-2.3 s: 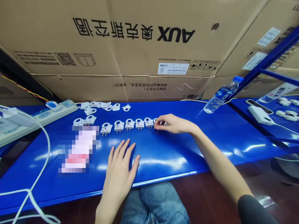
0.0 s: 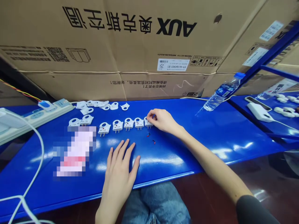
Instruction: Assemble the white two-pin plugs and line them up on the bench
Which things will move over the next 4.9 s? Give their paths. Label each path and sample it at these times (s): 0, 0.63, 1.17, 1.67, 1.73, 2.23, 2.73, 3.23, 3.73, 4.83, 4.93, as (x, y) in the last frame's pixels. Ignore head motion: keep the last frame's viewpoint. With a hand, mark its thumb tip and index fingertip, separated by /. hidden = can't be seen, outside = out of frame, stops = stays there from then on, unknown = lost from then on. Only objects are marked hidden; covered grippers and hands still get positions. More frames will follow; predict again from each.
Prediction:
small red wire component: hidden hidden hidden hidden hidden hidden hidden (126, 121) (140, 132) hidden hidden
right hand: (149, 118)/(148, 120) (149, 121)/(148, 123) (137, 121)/(135, 122) (140, 118)/(139, 120) (142, 121)/(141, 123) (141, 118)/(139, 120) (128, 120)/(126, 122) (128, 120)/(127, 122) (143, 128)/(141, 130) (117, 121)/(116, 123) (117, 120)/(116, 122)

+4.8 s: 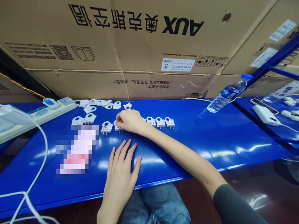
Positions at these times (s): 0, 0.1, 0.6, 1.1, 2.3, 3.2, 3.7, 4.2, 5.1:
small red wire component: (118, 123) (118, 122) (141, 134) hidden hidden hidden hidden hidden hidden
left hand: (139, 157)/(137, 144) (140, 157)/(137, 144) (139, 157)/(137, 143) (139, 157)/(136, 144) (139, 157)/(137, 144) (140, 157)/(138, 144) (139, 157)/(138, 144) (139, 157)/(137, 144) (141, 149)/(140, 136)
right hand: (119, 120)/(118, 122) (120, 119)/(119, 121) (142, 130)/(141, 130) (111, 121)/(108, 121) (141, 123)/(140, 125) (152, 144)/(147, 138) (145, 154)/(135, 142) (157, 148)/(150, 134) (149, 153)/(149, 137)

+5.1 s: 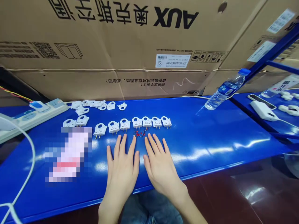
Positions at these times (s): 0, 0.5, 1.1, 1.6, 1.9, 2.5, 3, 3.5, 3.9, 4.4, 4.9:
left hand: (136, 152)/(135, 137) (136, 159)/(133, 141) (136, 160)/(133, 143) (136, 160)/(133, 143) (135, 160)/(133, 143) (135, 160)/(133, 143) (135, 160)/(133, 142) (123, 156)/(118, 140) (96, 163)/(105, 144) (81, 166)/(100, 144) (82, 166)/(98, 145)

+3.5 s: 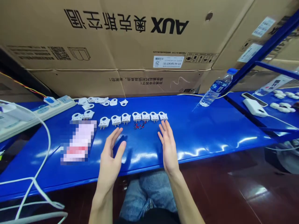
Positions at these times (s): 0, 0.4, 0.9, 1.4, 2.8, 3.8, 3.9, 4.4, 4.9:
left hand: (125, 141)/(120, 129) (103, 143)/(110, 130) (92, 146)/(106, 131) (92, 146)/(104, 132) (117, 137)/(118, 124) (134, 142)/(131, 128) stops
right hand: (166, 132)/(166, 121) (184, 133)/(170, 125) (180, 133)/(166, 125) (176, 134)/(163, 126) (161, 129)/(155, 121) (139, 139)/(141, 125) (139, 139)/(142, 125) (140, 140)/(144, 125) (141, 141)/(144, 126)

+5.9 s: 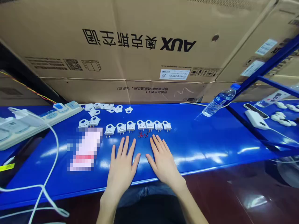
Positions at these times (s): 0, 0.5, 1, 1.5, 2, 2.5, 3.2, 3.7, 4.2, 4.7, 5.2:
white two-pin plug: (167, 126) (167, 126) (167, 126) (167, 139) (143, 147) (143, 148) (143, 150) (142, 150) stops
left hand: (138, 154)/(135, 139) (138, 155)/(135, 140) (139, 155)/(135, 140) (138, 156)/(134, 142) (136, 155)/(134, 142) (139, 155)/(137, 141) (137, 157)/(141, 152) (137, 158)/(140, 153) (137, 158)/(140, 153) (136, 157)/(140, 152) (137, 157)/(138, 150)
right hand: (146, 154)/(149, 138) (146, 155)/(150, 139) (163, 142)/(161, 130) (168, 145)/(165, 141) (145, 157)/(141, 151) (152, 142)/(146, 135) (150, 145)/(147, 140) (152, 139)/(152, 139) (150, 141)/(150, 143) (146, 144)/(145, 147) (143, 148)/(139, 149)

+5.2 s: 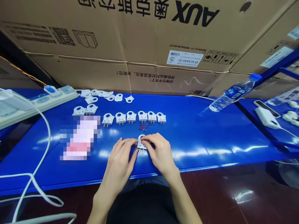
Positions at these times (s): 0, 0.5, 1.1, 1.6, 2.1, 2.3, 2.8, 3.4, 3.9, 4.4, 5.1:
white two-pin plug: (142, 144) (142, 145) (142, 142) (143, 142) (165, 135) (170, 127) (170, 118) stops
white two-pin plug: (162, 118) (162, 118) (162, 118) (162, 118) (162, 118) (162, 118) (162, 118) (156, 132) (143, 145) stops
right hand: (144, 140)/(139, 142) (145, 140)/(139, 139) (143, 146)/(140, 139) (143, 147)/(143, 144) (169, 139)/(168, 138) (174, 131)/(173, 130) (173, 121)/(172, 119) (156, 139)/(155, 135) (151, 137)/(142, 128) (152, 139)/(148, 137) (153, 138)/(147, 138)

